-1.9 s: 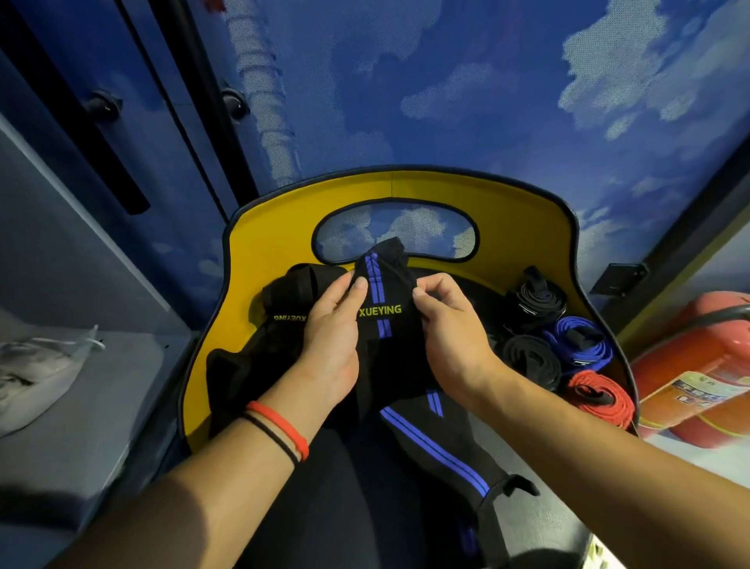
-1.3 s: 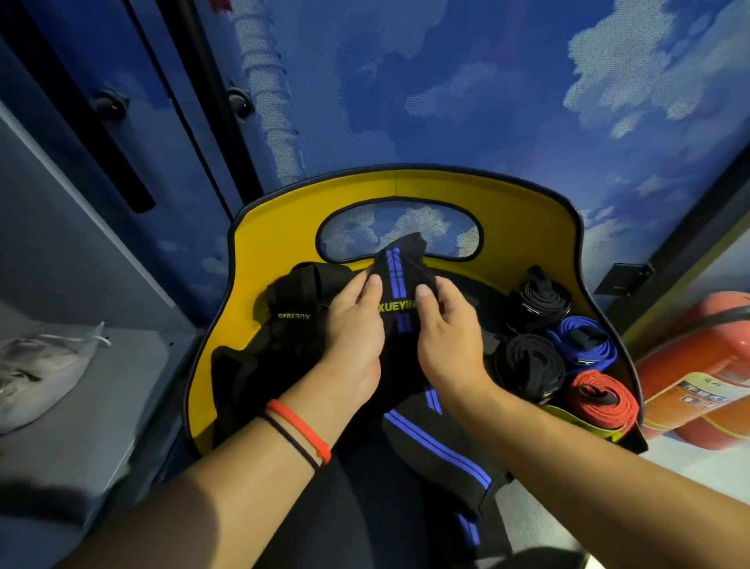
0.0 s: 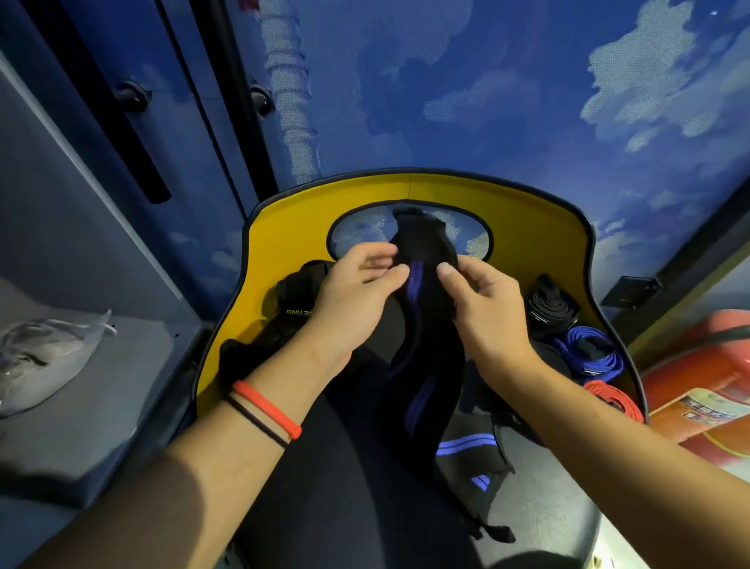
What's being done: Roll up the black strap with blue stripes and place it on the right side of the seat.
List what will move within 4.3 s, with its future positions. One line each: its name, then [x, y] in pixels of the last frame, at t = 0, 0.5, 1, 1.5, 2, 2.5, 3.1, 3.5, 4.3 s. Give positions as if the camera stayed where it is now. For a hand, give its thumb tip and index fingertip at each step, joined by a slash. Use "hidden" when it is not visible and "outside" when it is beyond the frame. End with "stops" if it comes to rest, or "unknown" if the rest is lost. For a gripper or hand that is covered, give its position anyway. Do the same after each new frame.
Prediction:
black strap with blue stripes: [422, 381] [411, 367] [425, 364] [437, 372] [454, 428] [435, 452] [436, 460] [439, 475] [439, 474]
left hand: [401, 262]/[400, 245] [394, 263]/[388, 249] [398, 247]/[412, 226] [393, 306]/[393, 271] [393, 350]/[403, 307] [438, 401]/[440, 366] [431, 425]/[429, 415] outside/[437, 559] outside
right hand: [443, 266]/[429, 264] [449, 254]/[427, 263] [440, 296]/[430, 290] [443, 328]/[441, 334] [445, 395]/[440, 415] [437, 435]/[463, 400] outside/[434, 532] outside/[442, 565] outside

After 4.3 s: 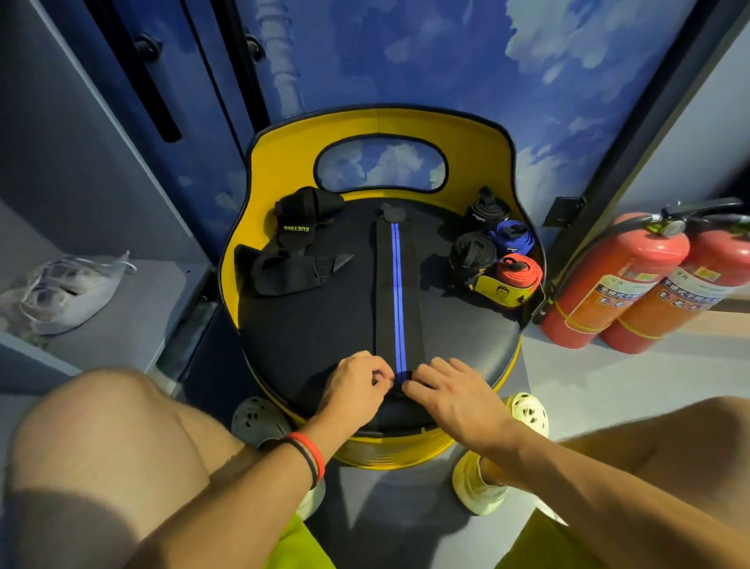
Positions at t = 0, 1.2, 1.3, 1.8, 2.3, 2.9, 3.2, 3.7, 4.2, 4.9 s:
black strap with blue stripes: [398, 311] [397, 303] [396, 303] [397, 300] [401, 317] [399, 314] [405, 329] [405, 325] [404, 324] [406, 336]
left hand: [386, 377]/[392, 375] [382, 354]/[374, 361] [382, 355]/[379, 355] [383, 365]/[381, 355] [389, 358]/[374, 365] [388, 368]/[383, 352] [386, 370]/[378, 371] [388, 352]/[365, 358] [389, 365]/[383, 347] [388, 348]/[389, 348]
right hand: [419, 398]/[409, 388] [424, 372]/[422, 361] [422, 377]/[422, 357] [419, 361]/[415, 354] [416, 385]/[426, 373] [418, 363]/[425, 359] [415, 371]/[423, 372] [420, 391]/[420, 366] [419, 366]/[427, 354] [427, 390]/[420, 353]

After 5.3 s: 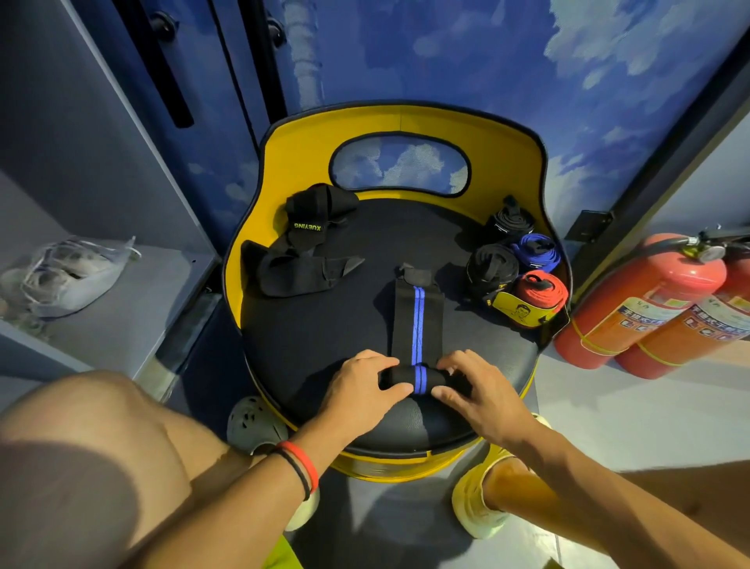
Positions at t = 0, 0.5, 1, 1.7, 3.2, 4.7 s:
black strap with blue stripes: [418, 350] [415, 364] [414, 361] [419, 371] [420, 343] [409, 355]
left hand: [410, 382]/[397, 356] [407, 372]/[395, 382] [399, 358]/[387, 367] [408, 377]/[392, 365] [403, 336]/[406, 328] [404, 379]/[394, 340]
right hand: [432, 389]/[437, 372] [437, 373]/[444, 369] [436, 393]/[431, 357] [434, 377]/[445, 366] [427, 361]/[425, 337] [418, 377]/[420, 334]

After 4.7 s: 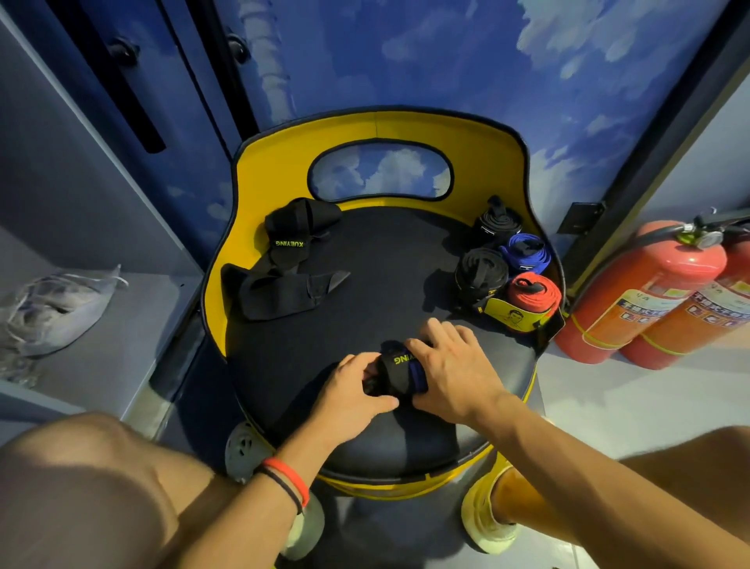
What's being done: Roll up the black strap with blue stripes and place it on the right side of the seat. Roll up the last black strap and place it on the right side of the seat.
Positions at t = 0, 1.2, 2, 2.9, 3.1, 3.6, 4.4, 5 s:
black strap with blue stripes: [400, 372] [430, 355] [413, 274] [464, 237] stops
black strap with yellow lettering: [279, 294] [279, 294] [279, 294] [279, 294] [279, 294] [295, 292] [321, 298] [360, 283]
left hand: [396, 399]/[384, 356] [429, 386]/[425, 326] [419, 302]/[404, 265] [450, 265]/[455, 216] [434, 270]/[439, 222] [296, 299]/[300, 269] [340, 290]/[340, 277] [346, 299]/[350, 271]
right hand: [410, 395]/[410, 349] [447, 366]/[439, 340] [449, 298]/[458, 256] [458, 304]/[467, 268] [453, 297]/[459, 258] [375, 316]/[367, 270] [370, 298]/[376, 258] [401, 256]/[402, 243]

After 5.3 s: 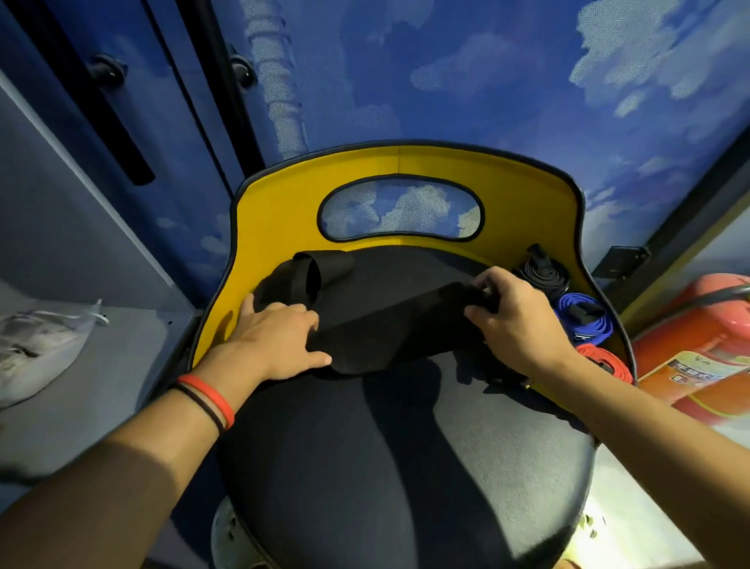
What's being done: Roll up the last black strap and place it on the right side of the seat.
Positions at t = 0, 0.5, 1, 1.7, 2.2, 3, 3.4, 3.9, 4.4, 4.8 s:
black strap with yellow lettering: [375, 338] [385, 345] [396, 357] [426, 383] [430, 362] [421, 352] [422, 368] [430, 458] [428, 432] [445, 398]
black strap with yellow lettering: [299, 279] [288, 286] [318, 318] [309, 315] [295, 319] [300, 308] stops
left hand: [337, 353]/[316, 335] [327, 347]/[330, 340] [395, 351]/[398, 332] [399, 334]/[392, 312] [290, 269]/[294, 282] [386, 313]/[394, 262] [397, 324]/[417, 297] [409, 361]/[399, 349] [416, 332]/[405, 320] [406, 294]/[386, 262]
right hand: [468, 307]/[469, 291] [461, 341]/[471, 319] [406, 362]/[407, 327] [408, 330]/[412, 330] [435, 317]/[428, 318] [444, 359]/[432, 348] [435, 300]/[446, 283] [449, 432]/[434, 416] [476, 504]/[453, 494] [502, 535]/[480, 513]

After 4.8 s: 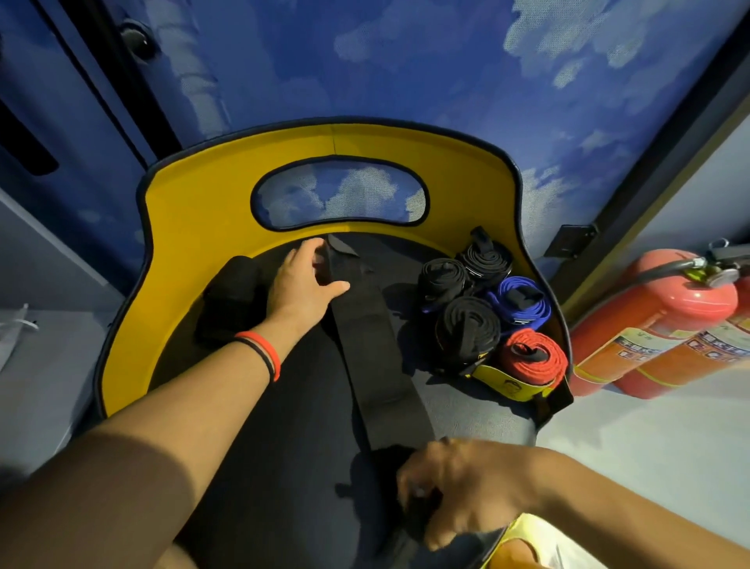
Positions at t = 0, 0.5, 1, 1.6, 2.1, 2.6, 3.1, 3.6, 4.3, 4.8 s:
black strap with yellow lettering: [384, 393] [397, 417] [386, 415] [376, 423] [364, 435] [362, 422] [368, 419] [351, 369] [345, 365] [343, 365]
black strap with yellow lettering: [234, 303] [234, 303] [235, 299] [228, 351] [211, 366] [232, 342] [246, 342] [258, 294] [301, 325] [301, 330]
left hand: [347, 284]/[324, 252] [383, 358]/[381, 319] [283, 333]/[283, 286] [223, 338]/[233, 305] [200, 343]/[248, 313] [221, 309]/[236, 283] [229, 303]/[244, 276] [235, 254]/[239, 223] [285, 244]/[299, 224] [313, 251]/[299, 226]
right hand: [428, 536]/[409, 514] [416, 473]/[386, 399] [382, 444]/[357, 376] [349, 417]/[344, 362] [321, 393]/[329, 322] [310, 363]/[331, 326] [313, 334]/[325, 323] [339, 242]/[320, 247] [350, 228]/[340, 228] [346, 220]/[354, 216]

